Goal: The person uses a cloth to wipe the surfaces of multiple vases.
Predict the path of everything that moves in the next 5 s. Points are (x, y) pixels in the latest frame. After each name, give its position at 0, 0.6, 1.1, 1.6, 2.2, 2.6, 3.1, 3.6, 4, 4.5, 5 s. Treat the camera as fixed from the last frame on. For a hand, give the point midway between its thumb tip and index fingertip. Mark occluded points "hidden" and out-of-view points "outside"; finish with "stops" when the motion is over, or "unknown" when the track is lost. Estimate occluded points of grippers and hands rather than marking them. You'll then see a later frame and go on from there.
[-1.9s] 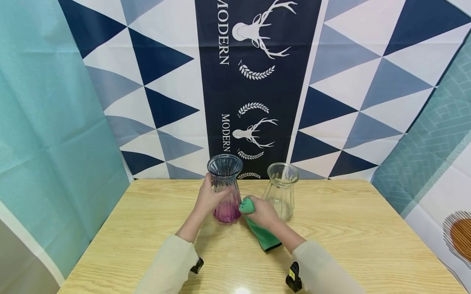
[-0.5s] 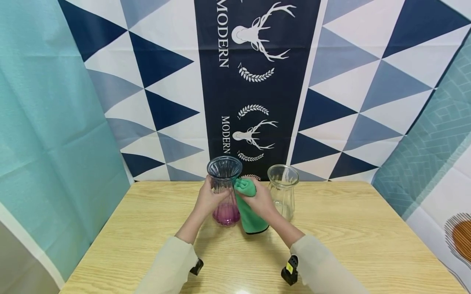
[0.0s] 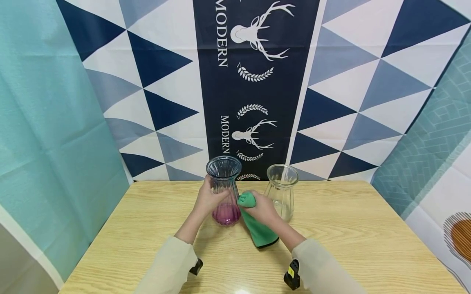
green cleaning cloth: (257, 222) (260, 228) (253, 213) (248, 203) (255, 220) (259, 231) (253, 218) (247, 204) (251, 211) (257, 225) (259, 228)
right hand: (250, 201) (251, 207) (248, 190) (246, 181) (249, 199) (251, 211) (249, 195) (246, 183) (247, 189) (251, 204) (251, 206)

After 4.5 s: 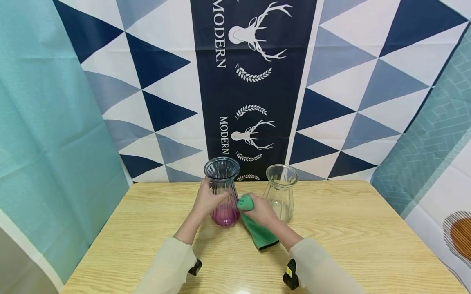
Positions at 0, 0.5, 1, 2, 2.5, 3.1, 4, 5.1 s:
green cleaning cloth: (257, 225) (259, 228) (250, 212) (251, 214) (255, 225) (255, 224) (245, 202) (255, 226)
right hand: (250, 205) (251, 207) (246, 189) (246, 192) (248, 204) (248, 201) (244, 181) (249, 205)

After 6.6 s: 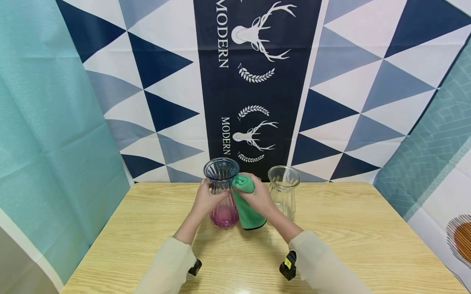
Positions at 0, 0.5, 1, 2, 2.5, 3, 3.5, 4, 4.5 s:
green cleaning cloth: (247, 203) (253, 216) (258, 229) (248, 208) (246, 206) (249, 213) (258, 230) (253, 217) (247, 207)
right hand: (245, 182) (248, 194) (251, 210) (246, 185) (243, 183) (245, 191) (250, 212) (247, 195) (244, 185)

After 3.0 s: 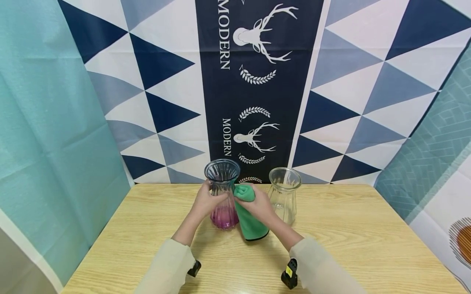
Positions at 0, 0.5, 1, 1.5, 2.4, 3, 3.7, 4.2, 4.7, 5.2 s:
green cleaning cloth: (250, 215) (259, 232) (254, 219) (248, 208) (257, 230) (253, 218) (249, 208) (256, 223) (257, 226) (252, 215)
right hand: (246, 192) (251, 213) (248, 196) (245, 186) (250, 210) (247, 196) (245, 185) (249, 201) (250, 205) (246, 192)

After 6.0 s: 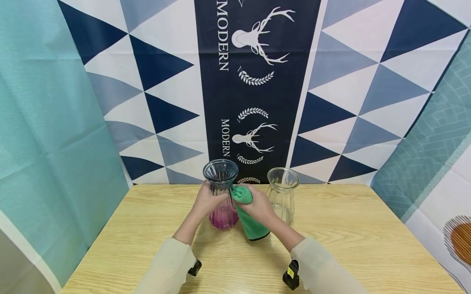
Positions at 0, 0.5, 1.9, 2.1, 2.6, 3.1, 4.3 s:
green cleaning cloth: (250, 215) (256, 229) (248, 208) (249, 209) (253, 217) (256, 224) (274, 223)
left hand: (232, 185) (232, 186) (231, 184) (232, 184) (234, 183) (233, 184) (233, 204)
right hand: (245, 194) (248, 209) (244, 186) (245, 187) (247, 196) (249, 204) (265, 201)

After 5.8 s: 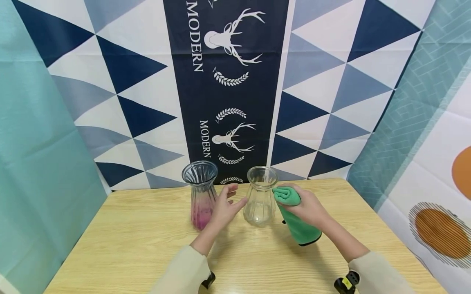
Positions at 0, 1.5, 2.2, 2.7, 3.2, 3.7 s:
green cleaning cloth: (296, 218) (287, 214) (288, 226) (290, 232) (287, 226) (285, 213)
left hand: (251, 191) (268, 189) stops
right hand: (287, 195) (284, 192) (284, 204) (285, 210) (283, 203) (284, 191)

